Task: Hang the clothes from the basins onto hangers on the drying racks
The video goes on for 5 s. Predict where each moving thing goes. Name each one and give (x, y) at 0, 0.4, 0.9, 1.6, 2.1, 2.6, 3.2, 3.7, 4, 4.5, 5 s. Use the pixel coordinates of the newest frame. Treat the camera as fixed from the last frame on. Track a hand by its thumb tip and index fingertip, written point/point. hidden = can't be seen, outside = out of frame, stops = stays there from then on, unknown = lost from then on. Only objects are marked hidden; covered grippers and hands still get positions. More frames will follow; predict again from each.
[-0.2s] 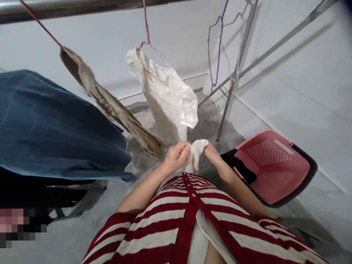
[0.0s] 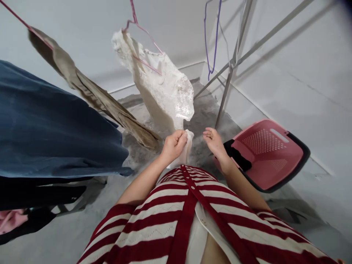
plain white ribbed top: (186, 148) (190, 145) (192, 147) (184, 151) (169, 165) (173, 162) (188, 139) (202, 152) (192, 154) (170, 156) (173, 145)
purple wire hanger: (212, 38) (212, 38) (212, 38) (212, 38) (215, 18) (217, 87) (220, 155) (225, 151) (217, 154) (212, 153) (178, 132)
left hand: (186, 135)/(186, 141) (190, 130)/(192, 135) (176, 127)/(177, 130) (168, 142)/(173, 138) (165, 155)/(169, 153) (164, 147)/(165, 145) (184, 134)/(189, 130) (203, 147)/(204, 142) (204, 149)/(199, 147) (188, 148)/(189, 146) (152, 138)/(153, 137)
right hand: (203, 137)/(203, 131) (190, 144)/(189, 143) (200, 139)/(197, 143) (196, 135)/(194, 138) (208, 47)/(210, 41) unknown

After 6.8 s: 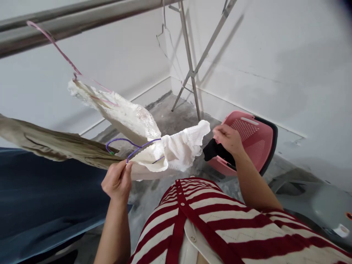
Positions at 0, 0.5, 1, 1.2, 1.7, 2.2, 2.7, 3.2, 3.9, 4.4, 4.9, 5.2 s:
plain white ribbed top: (168, 153) (170, 150) (168, 159) (173, 163) (198, 157) (231, 135) (235, 145) (190, 152) (177, 149) (184, 147) (182, 147) (186, 145)
purple wire hanger: (142, 150) (143, 148) (155, 148) (161, 153) (193, 131) (231, 89) (244, 104) (159, 129) (161, 137) (216, 113) (226, 112) (215, 116)
left hand: (132, 164)/(130, 161) (130, 163)/(129, 160) (137, 163)/(137, 160) (141, 163)/(141, 160) (139, 163)/(141, 161) (146, 155)/(147, 155) (164, 136)/(158, 120) (142, 142)/(144, 138) (144, 151)/(146, 146) (131, 151)/(128, 144) (112, 152)/(115, 149) (108, 156)/(104, 145)
right hand: (215, 129)/(214, 129) (218, 127)/(218, 126) (211, 136)/(205, 134) (210, 147)/(210, 152) (244, 132)/(243, 131) (300, 115)/(299, 112) (304, 122)/(302, 120) (247, 130)/(247, 126) (212, 134)/(211, 136) (238, 124)/(237, 125) (237, 130)/(237, 128) (231, 132)/(230, 130)

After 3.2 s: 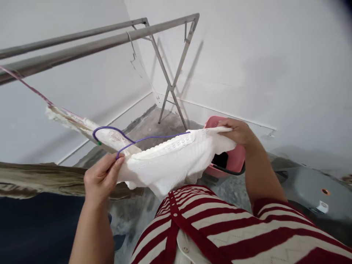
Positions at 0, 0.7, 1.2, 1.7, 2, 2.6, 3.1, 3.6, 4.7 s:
plain white ribbed top: (171, 161) (159, 161) (166, 157) (164, 158) (172, 155) (165, 167) (164, 170) (165, 162) (171, 138)
purple wire hanger: (139, 144) (142, 152) (188, 122) (195, 120) (192, 124) (186, 130) (157, 153) (134, 156) (151, 93)
left hand: (122, 160)/(124, 156) (126, 169)/(128, 163) (113, 172)/(110, 165) (92, 176)/(96, 172) (86, 182)/(80, 170) (97, 180)/(111, 169) (131, 178)/(134, 171) (118, 178)/(121, 175) (139, 193)/(143, 191)
right hand: (217, 132)/(217, 130) (189, 141)/(189, 143) (208, 129)/(209, 130) (212, 134)/(211, 132) (207, 137)/(206, 135) (206, 141)/(205, 138) (192, 145)/(190, 142) (203, 137)/(201, 136) (187, 115)/(187, 118)

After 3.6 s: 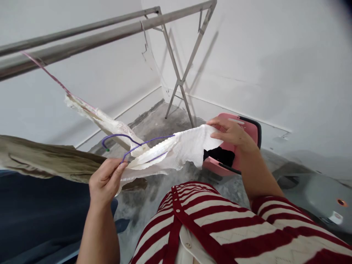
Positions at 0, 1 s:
plain white ribbed top: (171, 154) (178, 131)
purple wire hanger: (142, 146) (161, 85)
left hand: (126, 165)/(129, 162) (144, 182)/(148, 180)
right hand: (211, 133)/(209, 132) (196, 109)/(196, 112)

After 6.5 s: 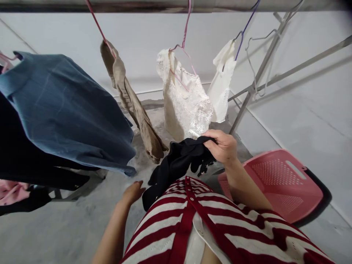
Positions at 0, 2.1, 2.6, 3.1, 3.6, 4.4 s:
black embellished top: (179, 163) (211, 161) (198, 160) (193, 173) (186, 171) (186, 156)
white wire hanger: (262, 59) (262, 59) (262, 59) (262, 59) (277, 95) (217, 166)
left hand: (147, 182)/(147, 177) (194, 141)/(194, 145) (173, 146)/(174, 138) (184, 168)/(188, 163) (177, 159)/(177, 156) (183, 137)/(183, 136)
right hand: (204, 138)/(199, 137) (238, 139)/(233, 144) (219, 168)/(218, 171) (258, 75)/(269, 69) (262, 116)/(262, 115) (221, 164)/(214, 162)

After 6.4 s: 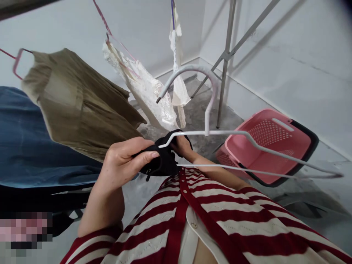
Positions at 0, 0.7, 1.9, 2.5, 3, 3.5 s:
black embellished top: (164, 156) (161, 159) (185, 151) (203, 146) (231, 145) (260, 141)
white wire hanger: (212, 145) (165, 136) (181, 130) (198, 120) (225, 115) (344, 87)
left hand: (158, 153)/(156, 151) (127, 146)/(126, 140) (139, 136)/(143, 134) (164, 129)/(165, 127) (185, 144)/(194, 137) (165, 120)/(167, 122)
right hand: (171, 143)/(173, 136) (202, 141)/(196, 132) (221, 137)/(218, 137) (245, 136)/(243, 137) (286, 140)/(280, 135) outside

